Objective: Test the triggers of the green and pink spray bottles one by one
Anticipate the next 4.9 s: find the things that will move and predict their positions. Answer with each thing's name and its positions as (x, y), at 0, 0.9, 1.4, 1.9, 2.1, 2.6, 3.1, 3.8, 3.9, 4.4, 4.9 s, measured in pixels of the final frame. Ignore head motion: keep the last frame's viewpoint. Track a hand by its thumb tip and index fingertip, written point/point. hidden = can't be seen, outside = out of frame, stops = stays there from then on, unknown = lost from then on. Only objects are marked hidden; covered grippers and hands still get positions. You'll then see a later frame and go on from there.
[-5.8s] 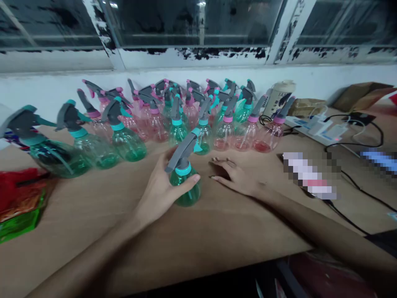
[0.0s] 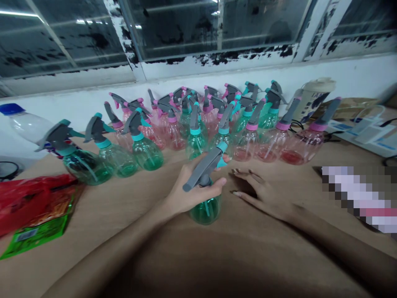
green spray bottle with grey head: (205, 193) (204, 194) (204, 194) (205, 196) (205, 197) (208, 197) (170, 165) (171, 146) stops
green spray bottle with grey head: (197, 138) (197, 138) (197, 138) (197, 138) (197, 138) (197, 138) (197, 138) (197, 138) (197, 138) (197, 138) (193, 149)
right hand: (238, 194)/(234, 174) (238, 194)/(233, 174) (239, 193)/(233, 173) (239, 193)/(233, 174) (239, 193)/(234, 174) (238, 194)/(234, 174) (238, 195)/(233, 175) (234, 189)/(230, 176) (228, 180)/(224, 170) (192, 144)/(204, 136) (183, 148)/(201, 147)

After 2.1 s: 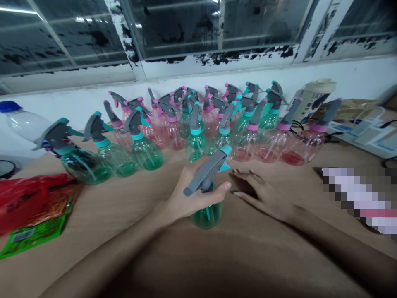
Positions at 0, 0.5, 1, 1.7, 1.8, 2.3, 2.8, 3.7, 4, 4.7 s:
green spray bottle with grey head: (206, 197) (208, 198) (171, 165) (171, 146) (172, 145) stops
green spray bottle with grey head: (197, 138) (197, 138) (197, 138) (197, 138) (197, 138) (197, 138) (194, 149) (210, 243) (207, 223) (211, 218)
left hand: (228, 184)/(225, 172) (225, 183)/(222, 172) (176, 149)/(176, 145) (177, 127)/(174, 128) (178, 126)/(174, 126) (176, 135)/(162, 120) (168, 184)/(163, 162) (220, 222)/(225, 185) (222, 200)/(230, 175) (225, 200)/(235, 185)
right hand: (239, 194)/(234, 174) (239, 195)/(234, 174) (238, 195)/(234, 175) (235, 190)/(230, 176) (229, 180)/(225, 171) (192, 144)/(205, 136) (183, 148)/(201, 147) (215, 272)/(224, 229) (247, 206)/(240, 203) (242, 183)/(238, 178)

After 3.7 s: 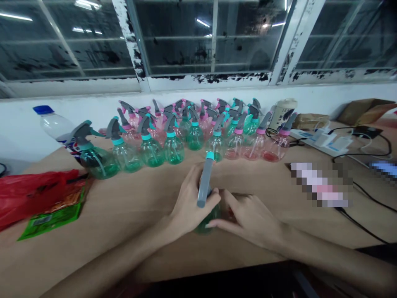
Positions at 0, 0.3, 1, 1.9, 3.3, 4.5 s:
green spray bottle with grey head: (208, 203) (206, 190) (208, 187) (210, 185) (211, 182) (208, 185)
left hand: (215, 189)/(217, 164) (216, 176)/(221, 159) (218, 176)/(224, 166) (221, 178)/(220, 173) (222, 176)/(227, 158) (221, 174)/(224, 165)
right hand: (211, 222)/(218, 202) (234, 188)/(230, 188) (231, 176)/(228, 172) (232, 176)/(231, 164) (232, 178)/(231, 167) (232, 179)/(231, 167)

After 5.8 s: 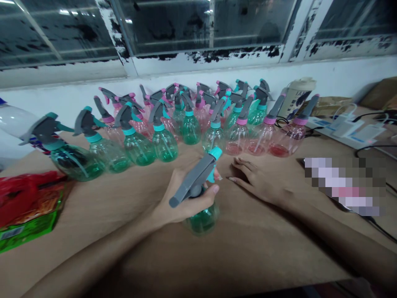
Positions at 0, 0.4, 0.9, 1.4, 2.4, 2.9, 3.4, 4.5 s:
green spray bottle with grey head: (201, 201) (203, 200) (204, 200) (203, 200) (200, 190) (190, 148) (189, 137) (187, 136)
green spray bottle with grey head: (214, 133) (214, 133) (214, 133) (214, 133) (214, 133) (214, 133) (214, 133) (215, 147)
left hand: (215, 186)/(219, 179) (220, 188)/(230, 168) (221, 190)/(232, 167) (220, 190)/(227, 168) (215, 177)/(215, 160) (197, 130)/(194, 130) (196, 119)/(192, 121) (184, 170)/(180, 152)
right hand: (233, 179)/(233, 164) (233, 179)/(233, 164) (233, 179)/(232, 163) (233, 178)/(232, 165) (233, 179)/(231, 163) (231, 179)/(231, 163) (234, 167)/(232, 157) (208, 151)/(224, 144)

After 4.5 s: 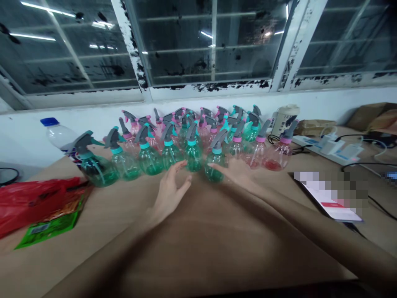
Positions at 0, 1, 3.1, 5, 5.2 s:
green spray bottle with grey head: (215, 160) (203, 199) hidden (205, 187) (203, 185)
left hand: (190, 177)/(187, 163) (212, 185)/(219, 170) unknown
right hand: (210, 163)/(224, 158) (223, 188)/(221, 183) (224, 197)/(222, 179) stops

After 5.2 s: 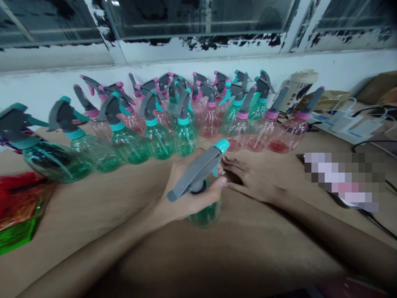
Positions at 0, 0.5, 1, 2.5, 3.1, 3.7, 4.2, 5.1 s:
green spray bottle with grey head: (203, 193) (207, 191) (207, 191) (205, 193) (203, 194) (208, 163) (211, 147) (213, 127)
left hand: (222, 179)/(221, 172) (225, 180)/(224, 158) (226, 181)/(228, 157) (227, 181)/(230, 159) (226, 179)/(223, 176) unknown
right hand: (226, 186)/(220, 166) (226, 185)/(219, 166) (225, 185)/(220, 167) (225, 185)/(221, 167) (225, 184)/(220, 166) (225, 187)/(220, 165) (244, 150)/(241, 149) (230, 127)/(242, 121)

